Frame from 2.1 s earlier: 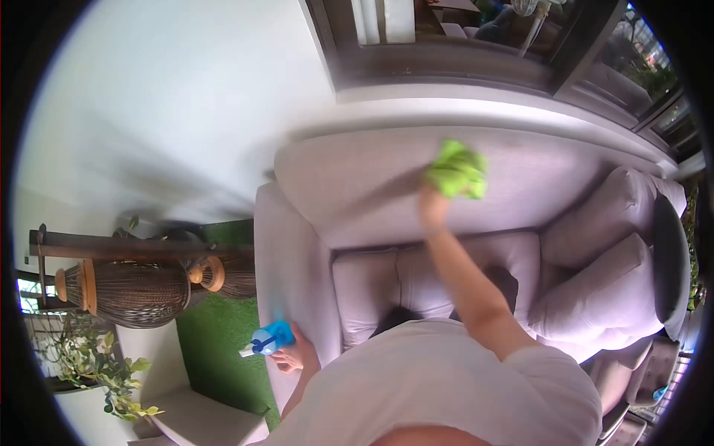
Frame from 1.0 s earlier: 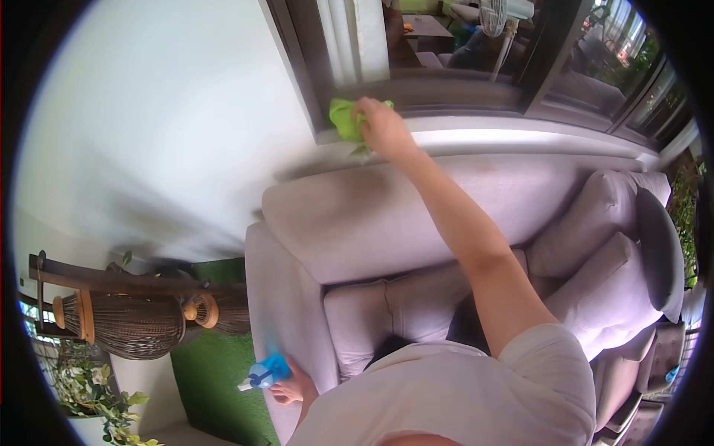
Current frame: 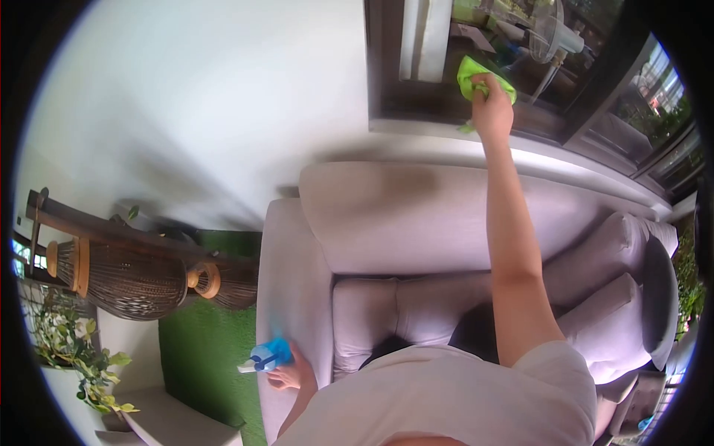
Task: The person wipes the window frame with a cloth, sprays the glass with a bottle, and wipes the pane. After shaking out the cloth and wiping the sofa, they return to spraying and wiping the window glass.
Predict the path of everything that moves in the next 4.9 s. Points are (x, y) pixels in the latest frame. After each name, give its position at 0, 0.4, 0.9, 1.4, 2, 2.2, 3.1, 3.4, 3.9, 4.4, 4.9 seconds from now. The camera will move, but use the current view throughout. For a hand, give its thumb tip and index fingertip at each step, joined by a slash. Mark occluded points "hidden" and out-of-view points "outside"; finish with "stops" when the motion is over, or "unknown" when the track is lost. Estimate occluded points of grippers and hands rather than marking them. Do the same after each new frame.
green cleaning cloth: (482, 83) (413, 108) (431, 104) (439, 117) (560, 156) (514, 140) (557, 143) (467, 123) (505, 127) (538, 142) (422, 105)
right hand: (478, 85)/(476, 76) (398, 112)/(389, 95) (410, 91)/(409, 88) (433, 112)/(426, 95) (566, 140)/(569, 132) (495, 147)/(508, 136) (553, 130)/(566, 126) (466, 120)/(475, 105) (485, 123)/(495, 112) (535, 128)/(541, 122) (425, 106)/(424, 83)

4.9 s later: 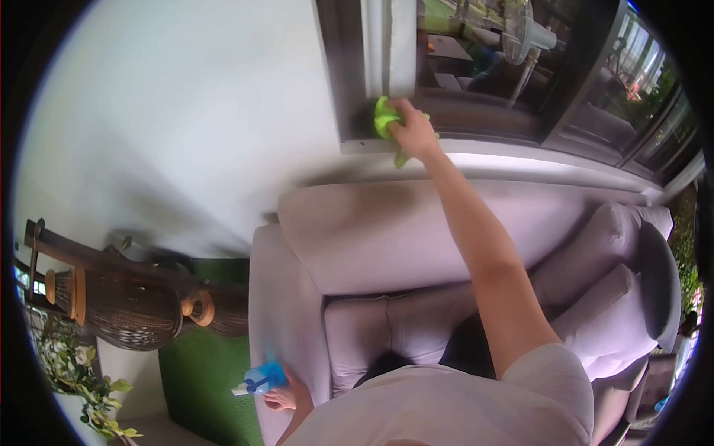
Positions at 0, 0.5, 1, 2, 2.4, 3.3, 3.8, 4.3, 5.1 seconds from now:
green cleaning cloth: (390, 123) (369, 146) (361, 156) (361, 176) (574, 190) hidden hidden (503, 173) (481, 196)
blue spray bottle: (263, 379) (265, 378) (264, 378) (264, 378) (264, 378) hidden hidden (421, 317) (486, 303)
right hand: (394, 123)/(392, 100) (359, 153)/(347, 137) (359, 156)/(348, 146) (383, 188)/(360, 172) (566, 183)/(566, 180) unknown

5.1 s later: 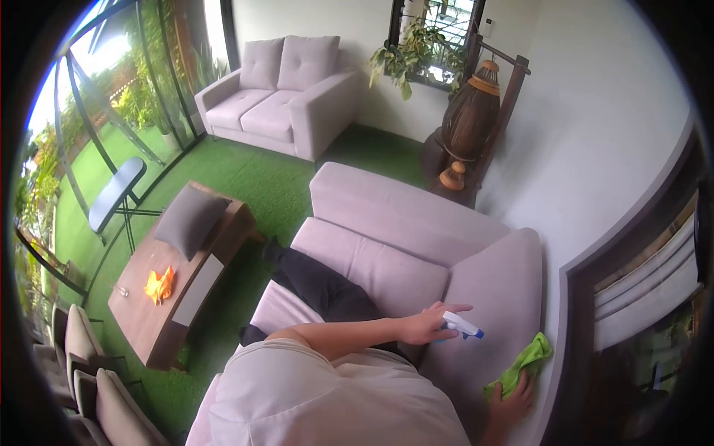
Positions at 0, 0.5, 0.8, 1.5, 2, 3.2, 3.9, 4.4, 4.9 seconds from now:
green cleaning cloth: (522, 366) (525, 368) (522, 372) (533, 372) (533, 378) (526, 385) stops
blue spray bottle: (457, 327) (489, 323) (668, 267) hidden hidden (678, 293) (571, 273) (544, 324) (448, 226)
left hand: (453, 332)/(465, 310) (495, 308)/(508, 295) (667, 250)/(682, 239) unknown
right hand: (498, 384)/(526, 369) (503, 389)/(526, 377) (505, 388)/(525, 381) (512, 392)/(535, 386) (512, 395)/(531, 397) (522, 393)/(529, 403) (524, 393)/(531, 402) stops

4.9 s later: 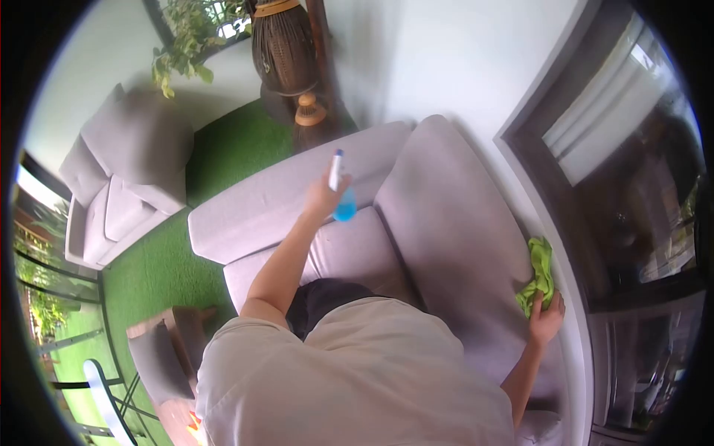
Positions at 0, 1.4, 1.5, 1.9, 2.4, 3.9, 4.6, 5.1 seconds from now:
green cleaning cloth: (539, 277) (496, 179) (448, 111) (318, 72) (264, 88) (483, 154) (514, 193) (498, 226)
blue spray bottle: (343, 196) (302, 168) stops
left hand: (349, 176)/(337, 161) (487, 128)/(499, 143) (442, 60)/(453, 74) (319, 49)/(312, 41) (248, 59)/(238, 54) (454, 64)/(460, 62) (527, 140)/(537, 134) (491, 171)/(528, 190)
right hand: (542, 289)/(552, 287) (559, 199)/(537, 191) (544, 201)/(538, 196) (513, 224)/(521, 220) (513, 224)/(520, 219) (545, 187)/(558, 162) (552, 179)/(539, 143) (541, 218)/(557, 197)

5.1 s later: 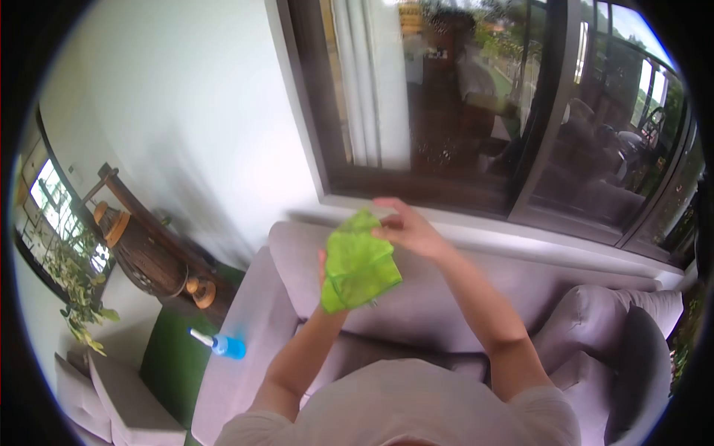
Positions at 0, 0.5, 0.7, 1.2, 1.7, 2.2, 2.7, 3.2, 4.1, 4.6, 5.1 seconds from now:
green cleaning cloth: (359, 263) outside outside outside (453, 4) (484, 178) (377, 33) (354, 10) (360, 126) (377, 57) (497, 168)
left hand: (318, 238)/(354, 219) outside outside outside (459, 12)/outside (475, 189)/(493, 190) (400, 50)/(387, 27) outside (375, 113)/(345, 106) (394, 65)/(397, 41) (496, 178)/(512, 165)
right hand: (378, 227)/(379, 199) (493, 256)/(495, 253) stops

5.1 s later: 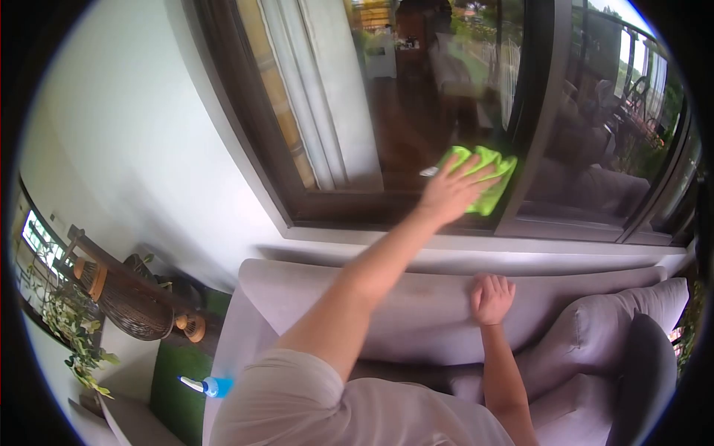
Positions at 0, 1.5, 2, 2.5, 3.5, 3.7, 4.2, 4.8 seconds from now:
green cleaning cloth: (477, 178) outside outside (291, 4) (422, 192) (323, 195) (308, 252) (316, 269)
left hand: (477, 190)/(495, 173) (477, 22)/(513, 27) unknown

